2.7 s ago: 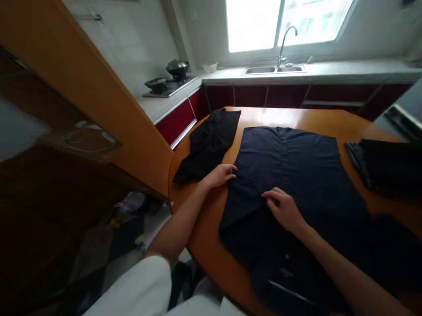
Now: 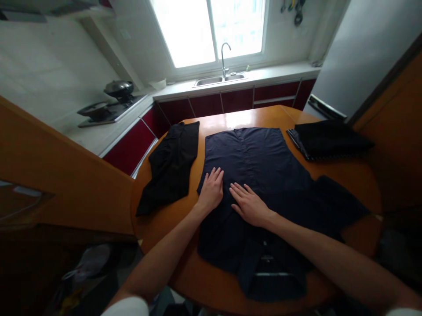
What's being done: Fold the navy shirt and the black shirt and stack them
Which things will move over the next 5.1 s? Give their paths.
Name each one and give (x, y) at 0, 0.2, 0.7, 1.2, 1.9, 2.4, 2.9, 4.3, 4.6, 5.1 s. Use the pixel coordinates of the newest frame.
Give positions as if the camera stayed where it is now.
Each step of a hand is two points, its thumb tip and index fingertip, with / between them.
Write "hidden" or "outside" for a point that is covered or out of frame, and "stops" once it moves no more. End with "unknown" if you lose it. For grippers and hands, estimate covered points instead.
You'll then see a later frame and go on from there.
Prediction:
left hand: (221, 181)/(225, 171) (230, 187)/(228, 175) (232, 187)/(229, 174) (232, 188)/(230, 175) (232, 187)/(230, 175) (227, 181)/(229, 172) (229, 184)/(230, 176) stops
right hand: (233, 204)/(228, 189) (233, 203)/(230, 189) (355, 185)/(345, 180) (345, 198)/(349, 199) (318, 173)/(313, 168) (317, 179)/(312, 166) (301, 181)/(298, 167) (287, 171)/(289, 169) (282, 179)/(282, 166) (291, 171)/(291, 162)

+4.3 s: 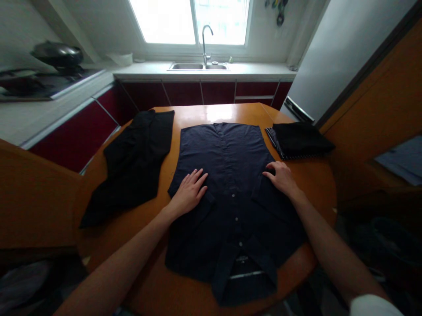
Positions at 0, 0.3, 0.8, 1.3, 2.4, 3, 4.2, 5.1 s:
left hand: (206, 187)/(207, 174) (206, 186)/(207, 175) (206, 186)/(208, 174) (206, 186)/(207, 174) (205, 186)/(207, 174) (205, 186)/(207, 174) (205, 187)/(207, 175) (219, 211)/(223, 190)
right hand: (264, 170)/(266, 168) (259, 178)/(259, 166) (267, 170)/(268, 162) (280, 173)/(281, 174) (289, 166)/(284, 165) (297, 212)/(299, 214) (251, 168)/(251, 158) (254, 181)/(253, 181)

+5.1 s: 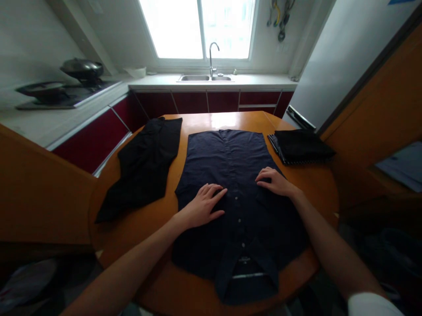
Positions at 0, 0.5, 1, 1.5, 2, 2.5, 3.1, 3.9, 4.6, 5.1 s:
left hand: (223, 211)/(227, 192) (217, 205)/(216, 204) (214, 191)/(214, 180) (216, 193)/(213, 180) (216, 193)/(214, 180) (217, 193)/(218, 180) (228, 311)/(241, 256) (223, 249)/(225, 248) (228, 249)/(233, 225) (238, 259)/(236, 230)
right hand: (257, 184)/(256, 184) (257, 195)/(259, 194) (257, 179)/(254, 172) (258, 175)/(260, 166) (258, 175)/(260, 166) (260, 178)/(260, 168) (283, 282)/(263, 256) (272, 242)/(264, 233) (268, 241)/(262, 223) (254, 253)/(254, 225)

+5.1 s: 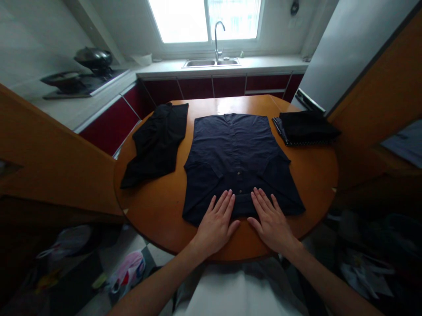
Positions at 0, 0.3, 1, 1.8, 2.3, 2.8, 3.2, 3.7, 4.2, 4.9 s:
left hand: (237, 219)/(236, 197) (218, 220)/(217, 198) (225, 216)/(231, 202) (237, 219)/(238, 197) (234, 219)/(235, 197) (221, 218)/(221, 198) (222, 220)/(229, 203) (195, 216)/(221, 208) (197, 218)/(210, 218) (197, 220)/(209, 218)
right hand: (250, 215)/(251, 192) (258, 216)/(262, 193) (252, 217)/(260, 194) (249, 215)/(249, 193) (251, 215)/(254, 192) (262, 213)/(267, 192) (262, 214)/(251, 200) (290, 207)/(272, 197) (291, 210)/(275, 208) (297, 212)/(283, 207)

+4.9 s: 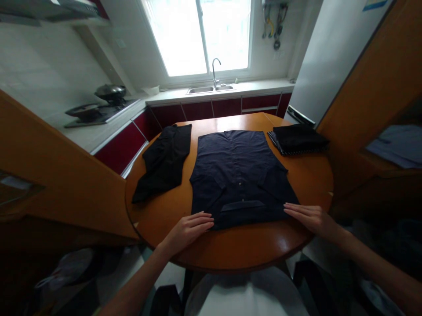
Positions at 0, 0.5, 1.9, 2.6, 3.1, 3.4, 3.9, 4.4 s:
navy button-up shirt: (240, 178) (240, 180) (236, 166) (235, 160) (236, 164) (236, 162) (234, 174) (236, 178)
left hand: (205, 229)/(215, 226) (202, 222)/(207, 222) (207, 160)/(207, 162) (238, 172)/(240, 162) (208, 169)/(206, 161) (197, 193)/(208, 183) (178, 209)/(197, 199) (205, 169)/(204, 172)
right hand: (299, 216)/(285, 212) (301, 209)/(292, 208) (260, 152)/(260, 154) (239, 169)/(233, 159) (267, 159)/(268, 151) (278, 183)/(268, 175) (286, 195)/(280, 198) (263, 165)/(263, 167)

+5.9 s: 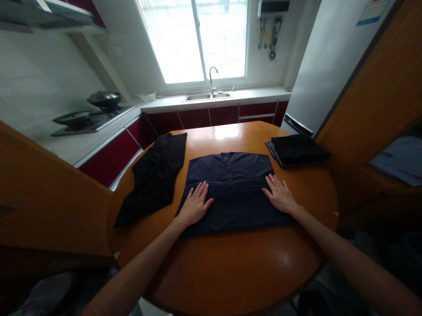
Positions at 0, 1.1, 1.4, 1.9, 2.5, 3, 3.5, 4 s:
navy button-up shirt: (234, 193) (233, 194) (233, 194) (234, 199) (233, 202) (233, 198) (234, 196) (232, 193)
left hand: (211, 199)/(209, 184) (182, 238)/(188, 217) (171, 234)/(188, 223) (174, 238)/(185, 232) (172, 194)/(173, 197) (186, 181)/(185, 183) (202, 185)/(200, 174) (228, 189)/(225, 177)
right hand: (264, 188)/(266, 177) (288, 222)/(281, 202) (297, 220)/(282, 212) (302, 222)/(292, 219) (287, 172)/(287, 172) (267, 169)/(267, 168) (262, 168)/(265, 162) (232, 186)/(232, 176)

